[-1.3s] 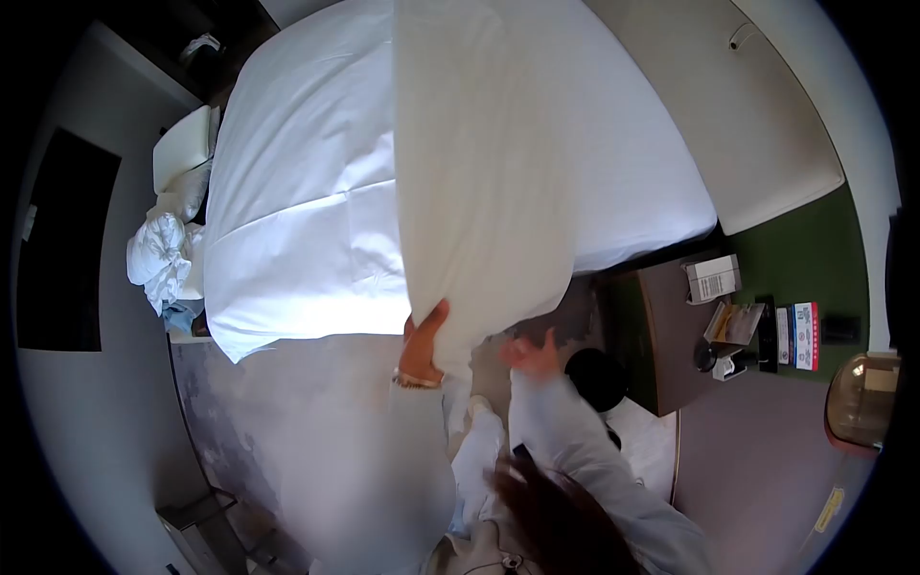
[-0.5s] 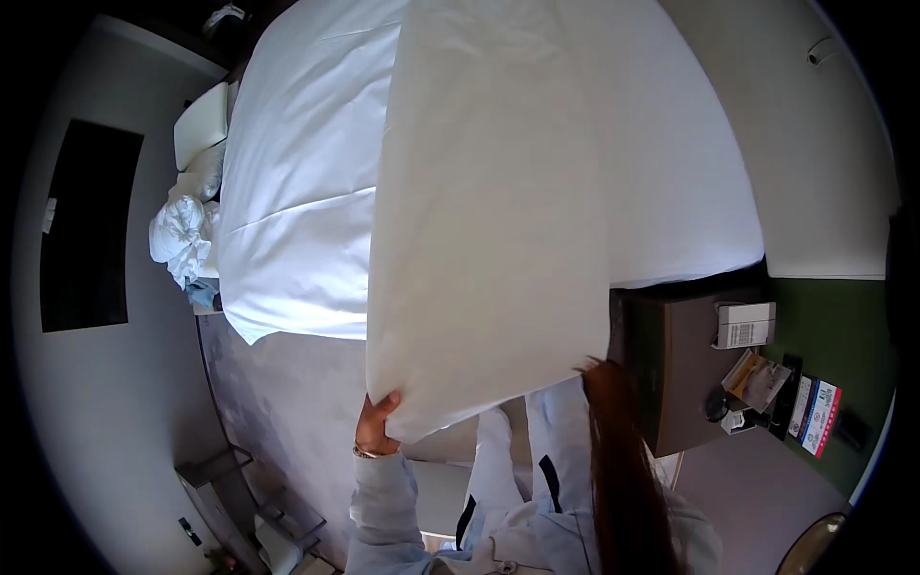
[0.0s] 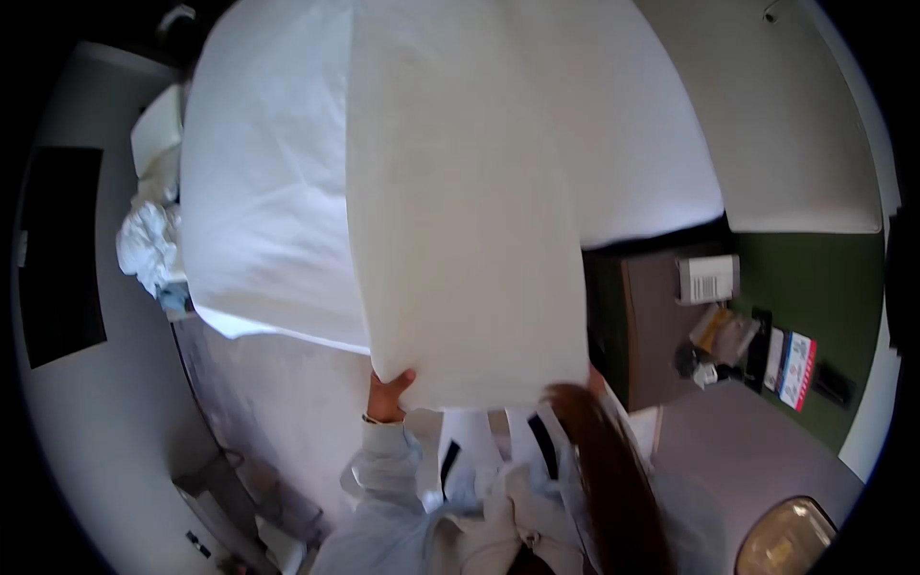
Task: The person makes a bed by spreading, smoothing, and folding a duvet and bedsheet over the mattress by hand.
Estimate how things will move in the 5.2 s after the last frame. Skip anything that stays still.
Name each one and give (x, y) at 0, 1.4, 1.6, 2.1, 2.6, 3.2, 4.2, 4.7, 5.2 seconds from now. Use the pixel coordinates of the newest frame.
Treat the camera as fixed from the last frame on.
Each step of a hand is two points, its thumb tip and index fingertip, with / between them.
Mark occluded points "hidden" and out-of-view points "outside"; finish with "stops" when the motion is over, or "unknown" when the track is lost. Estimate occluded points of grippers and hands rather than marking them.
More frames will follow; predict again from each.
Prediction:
white duvet: (388, 187) (392, 245) (393, 247) (404, 260) (421, 226) (421, 226) (259, 265) (229, 266) (255, 240)
left hand: (410, 366)/(403, 354) (422, 342)/(426, 351) (405, 360)/(409, 369) (434, 370)/(428, 363) (371, 390)/(372, 388) (273, 330)/(288, 324) (223, 331)/(240, 320) (184, 341)/(194, 337) (206, 350)/(216, 351)
right hand: (597, 347)/(564, 339) (558, 364)/(571, 357) (551, 363)/(562, 359) (571, 382)/(578, 381) (577, 364)/(577, 357) (332, 344)/(339, 340) (275, 330)/(280, 328) (258, 331)/(264, 329) (258, 337)/(263, 335)

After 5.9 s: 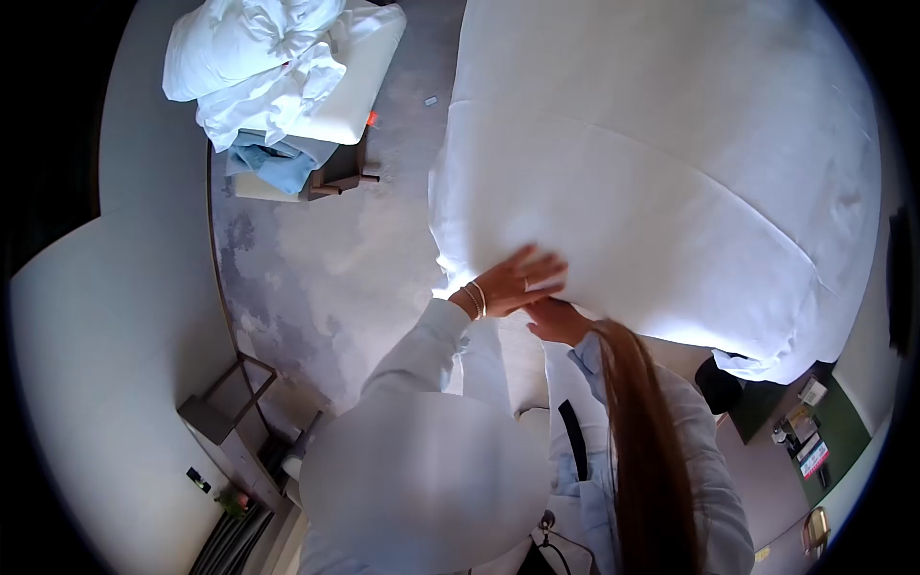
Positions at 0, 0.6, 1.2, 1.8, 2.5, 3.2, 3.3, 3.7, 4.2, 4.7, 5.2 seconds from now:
white duvet: (640, 172) (694, 39) stops
left hand: (526, 296)/(552, 284) (341, 274)/(342, 261) (342, 293)/(357, 292) (104, 188)/(114, 180) unknown
right hand: (534, 326)/(526, 306) (389, 256)/(374, 241) (407, 349)/(414, 348) (272, 36)/(285, 39) unknown

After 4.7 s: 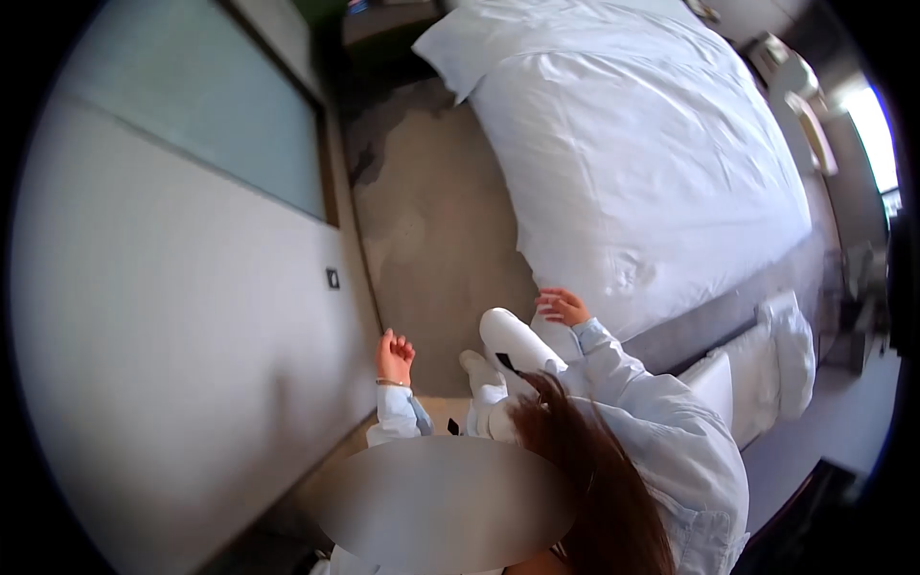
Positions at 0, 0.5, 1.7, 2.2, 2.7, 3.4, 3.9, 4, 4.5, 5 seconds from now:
white duvet: (632, 158) (632, 158) (576, 48) (562, 35) (548, 32) (563, 72) (579, 70) (580, 70) (565, 65) (625, 182)
left hand: (388, 331)/(392, 344) (390, 175)/(391, 185) (449, 7)/(449, 2) (465, 16)/(462, 13) (451, 10)/(456, 14) (455, 27)/(462, 21) (449, 18)/(452, 20) (448, 19)/(449, 21) (446, 23)/(448, 25) (439, 27)/(445, 32)
right hand: (553, 299)/(545, 289) (550, 181)/(548, 174) (487, 52)/(502, 65) (501, 39)/(502, 50) (478, 29)/(478, 40) (466, 59)/(453, 79) (452, 63)/(451, 85) (450, 65)/(451, 88) (475, 66)/(485, 77) (439, 70)/(443, 75)

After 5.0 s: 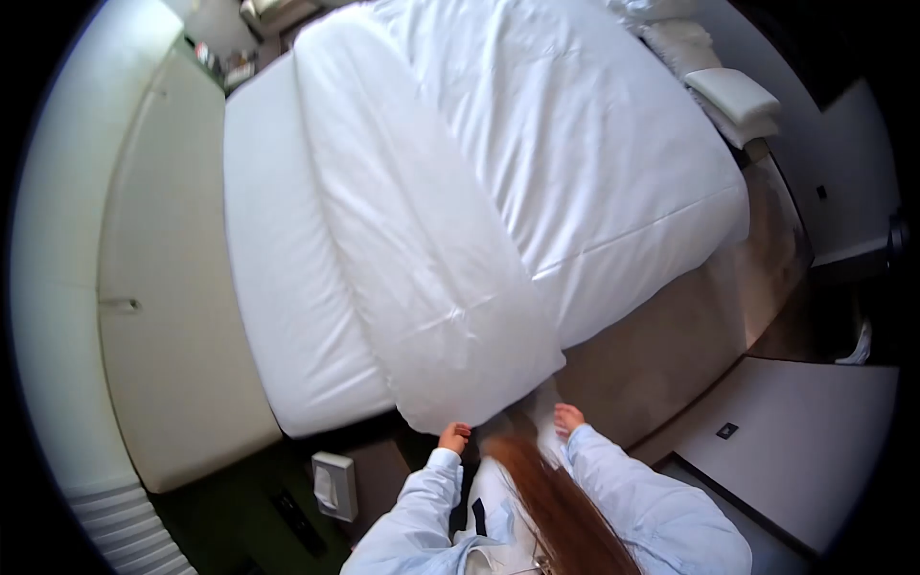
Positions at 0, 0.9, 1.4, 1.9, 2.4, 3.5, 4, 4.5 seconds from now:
white duvet: (510, 187) (510, 187) (510, 187) (709, 135) (746, 123) (706, 120) (663, 137) (657, 119)
left hand: (458, 438)/(467, 426) (710, 289)/(711, 284) (709, 180)/(703, 181) (742, 188)/(738, 187) (750, 176)/(747, 182) (780, 178)/(778, 181) (769, 168)/(765, 164) (759, 167)/(754, 167)
right hand: (556, 413)/(557, 405) (765, 343)/(763, 337) (790, 286)/(788, 283) (752, 207)/(747, 210) (770, 183)/(765, 188) (749, 139)/(744, 149) (716, 104)/(714, 111) (720, 107)/(715, 105)

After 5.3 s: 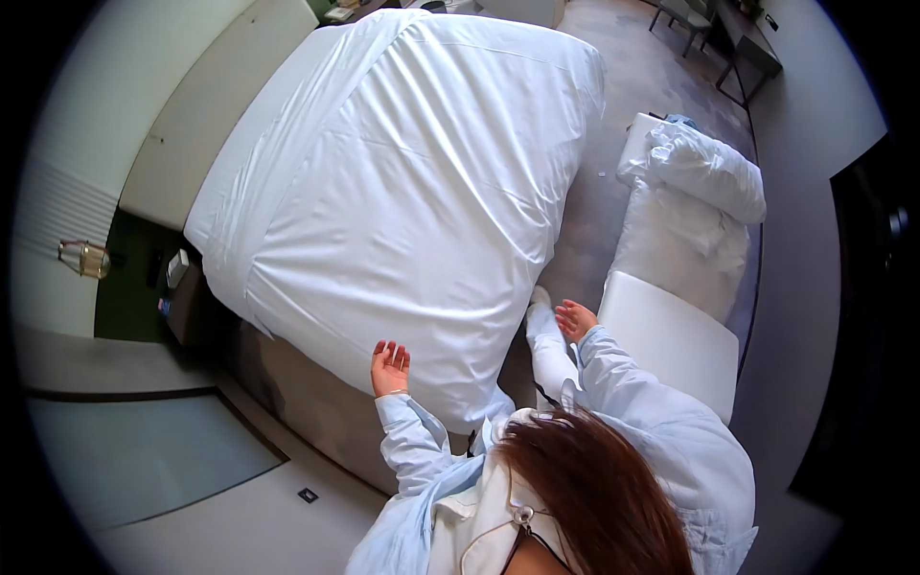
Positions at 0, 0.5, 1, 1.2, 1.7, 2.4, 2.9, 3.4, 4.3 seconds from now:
white duvet: (410, 201) (410, 201) (410, 201) (410, 201) (506, 122) (539, 92) (535, 83) (547, 60) (567, 57)
left hand: (386, 353)/(381, 343) (488, 208)/(481, 202) (533, 163)/(528, 161) (556, 150)/(551, 149) (572, 132)/(570, 133) (590, 105)/(590, 105) (569, 75)/(568, 76) (577, 61)/(571, 62) (594, 50)/(589, 47)
right hand: (568, 309)/(565, 301) (633, 152)/(629, 147) (622, 140)/(617, 143) (611, 143)/(606, 151) (597, 139)/(588, 147) (629, 91)/(622, 98) (644, 85)/(638, 89) (626, 64)/(621, 67) (632, 90)/(637, 93)

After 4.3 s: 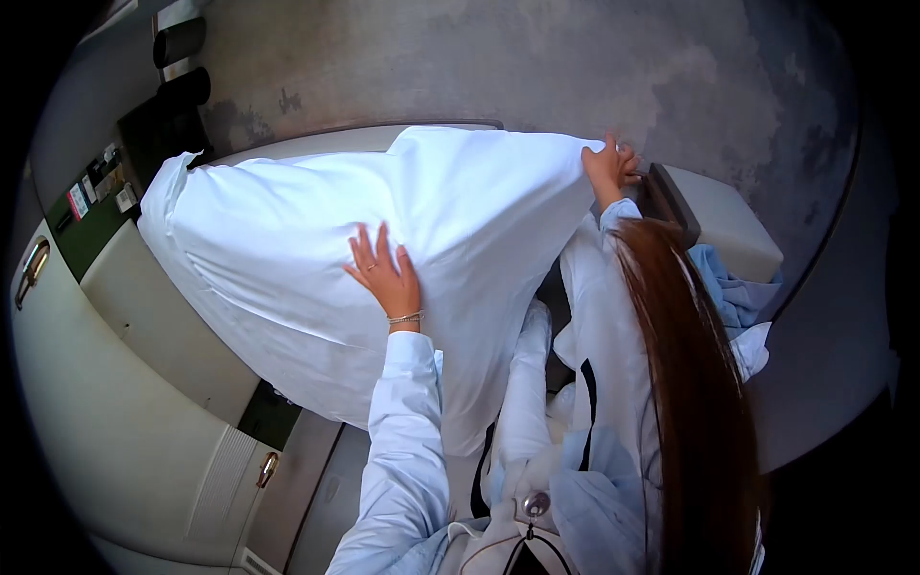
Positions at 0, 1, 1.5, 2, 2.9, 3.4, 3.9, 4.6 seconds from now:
white duvet: (367, 259) (346, 277) (346, 277) (346, 277) (346, 277) (381, 260) (343, 245) (257, 274)
left hand: (403, 249)/(386, 230) (354, 259)/(320, 253) (400, 365)/(404, 342) (214, 403)/(214, 388) (352, 163)/(356, 153) (462, 166)/(454, 167) (465, 95)/(470, 102) (243, 142)/(251, 132)
right hand: (587, 153)/(609, 133) (415, 215)/(377, 198) (497, 217)/(495, 216) (81, 284)/(143, 201) (235, 135)/(244, 139) (308, 149)/(320, 146) (224, 159)/(242, 159) (205, 122)/(213, 118)

